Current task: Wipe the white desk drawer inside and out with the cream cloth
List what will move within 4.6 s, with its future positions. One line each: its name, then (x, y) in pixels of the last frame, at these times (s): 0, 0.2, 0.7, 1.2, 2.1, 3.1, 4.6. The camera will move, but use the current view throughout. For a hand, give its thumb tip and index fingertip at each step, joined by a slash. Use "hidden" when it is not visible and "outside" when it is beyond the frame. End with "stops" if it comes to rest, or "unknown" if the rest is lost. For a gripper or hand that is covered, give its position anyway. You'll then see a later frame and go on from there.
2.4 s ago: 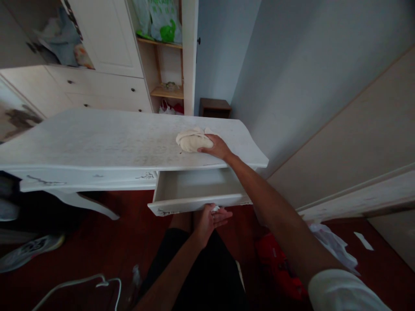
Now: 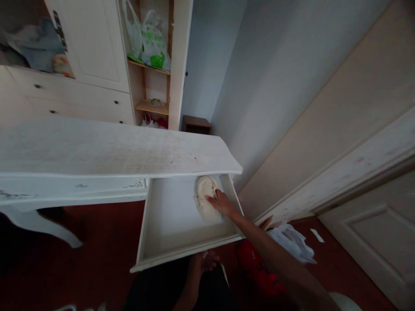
cream cloth: (207, 197) (206, 198) (208, 197) (196, 193) (165, 218) (205, 230) (195, 241)
white desk drawer: (187, 218) (186, 217) (188, 219) (184, 220) (199, 211) stops
left hand: (209, 244)/(215, 248) (207, 240)/(216, 245) (207, 244)/(212, 248) (209, 248)/(209, 260) (207, 251)/(210, 265) (206, 256)/(215, 267) (207, 262)/(213, 265)
right hand: (208, 196)/(212, 192) (204, 193)/(215, 182) (210, 187)/(214, 179) (202, 178)/(213, 172) (161, 210)/(160, 199) (213, 234)/(203, 236) (205, 238)/(191, 242)

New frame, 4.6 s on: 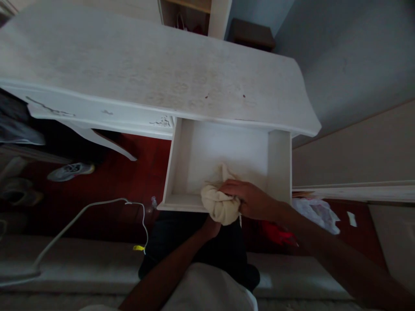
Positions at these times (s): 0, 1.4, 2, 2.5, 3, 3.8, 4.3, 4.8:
cream cloth: (221, 201) (249, 153) (250, 168) (249, 167) (243, 144) (187, 147) (197, 194) (256, 201)
white desk drawer: (229, 168) (217, 172) (219, 171) (218, 171) (217, 172) (227, 169) (230, 167) (229, 165)
right hand: (234, 203)/(217, 202) (252, 164)/(248, 161) (243, 185)/(249, 157) (242, 179)/(261, 159) (247, 137)/(260, 128) (180, 139)/(187, 118) (186, 195)/(179, 182) (255, 206)/(244, 200)

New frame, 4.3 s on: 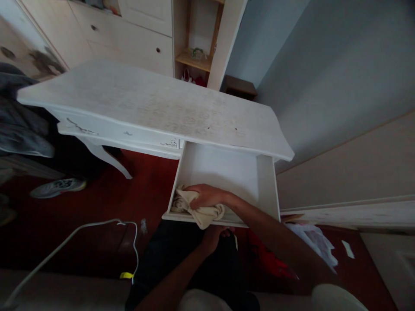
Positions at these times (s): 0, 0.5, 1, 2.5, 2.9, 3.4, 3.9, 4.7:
cream cloth: (197, 208) (249, 216) (255, 194) (177, 214) (189, 172) (192, 173) (198, 160) (190, 198)
right hand: (188, 208)/(181, 197) (249, 221)/(239, 216) (262, 188)/(255, 175) (167, 208)/(159, 200) (187, 157)/(182, 150) (185, 180)/(195, 157) (203, 162)/(204, 147) (188, 201)/(180, 196)

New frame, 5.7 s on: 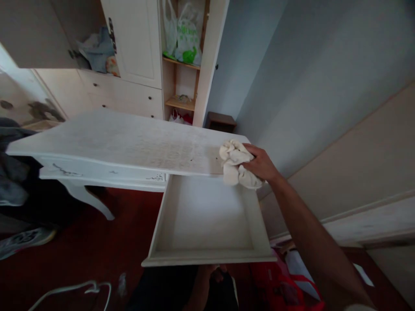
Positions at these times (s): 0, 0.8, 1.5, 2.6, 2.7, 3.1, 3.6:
cream cloth: (238, 164) (227, 155) (228, 156) (227, 156) (227, 155) (227, 155) (228, 159)
white desk drawer: (209, 220) (209, 217) (211, 216) (210, 189) (211, 187) stops
left hand: (222, 258)/(223, 271) (211, 263)/(223, 265) (215, 264)/(224, 268) (211, 191)/(219, 200) (210, 187)/(218, 194) (211, 180)/(218, 185) (212, 183)/(215, 191)
right hand: (238, 162)/(230, 147) (228, 161)/(229, 150) (226, 160)/(229, 149) (228, 162)/(229, 150) (228, 162)/(229, 150) (227, 161)/(233, 150) (231, 163)/(233, 156)

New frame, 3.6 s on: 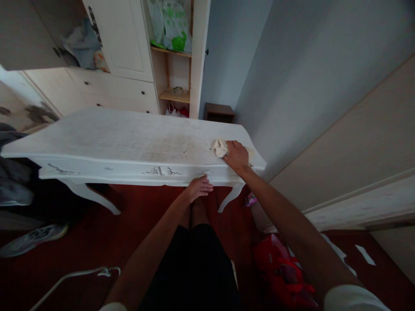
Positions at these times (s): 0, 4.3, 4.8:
cream cloth: (222, 149) (161, 193) (238, 135)
left hand: (206, 174)/(210, 182) (159, 142)/(162, 144) (159, 141)/(162, 144)
right hand: (225, 153)/(226, 145) (165, 177)/(162, 176) (234, 130)/(236, 121)

